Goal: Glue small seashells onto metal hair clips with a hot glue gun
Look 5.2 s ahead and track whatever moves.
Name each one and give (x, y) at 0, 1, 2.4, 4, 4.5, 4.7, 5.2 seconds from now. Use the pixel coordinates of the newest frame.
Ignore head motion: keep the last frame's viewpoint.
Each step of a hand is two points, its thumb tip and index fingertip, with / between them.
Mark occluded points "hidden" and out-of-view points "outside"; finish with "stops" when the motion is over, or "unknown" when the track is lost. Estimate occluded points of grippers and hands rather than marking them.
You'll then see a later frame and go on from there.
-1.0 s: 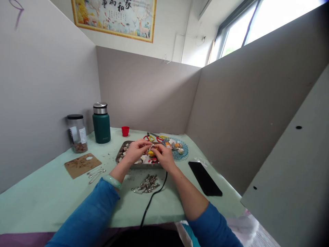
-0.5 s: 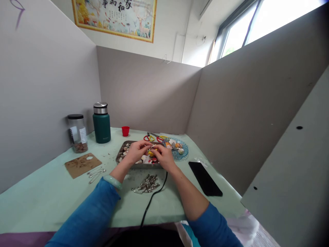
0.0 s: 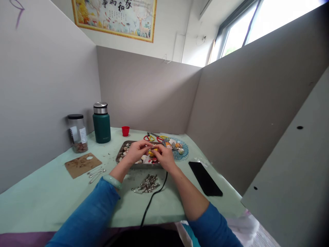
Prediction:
small metal hair clip with seashell: (153, 146) (153, 146) (153, 147) (146, 145) (148, 143) stops
left hand: (152, 147)/(152, 147) (152, 147)/(153, 147) (152, 147)/(153, 147) (144, 141)/(146, 140) (148, 145)/(149, 144) (146, 144)/(148, 142) (147, 142)/(146, 141)
right hand: (153, 150)/(152, 148) (153, 150)/(152, 148) (152, 151)/(152, 148) (147, 136)/(146, 136) (150, 143)/(148, 142) stops

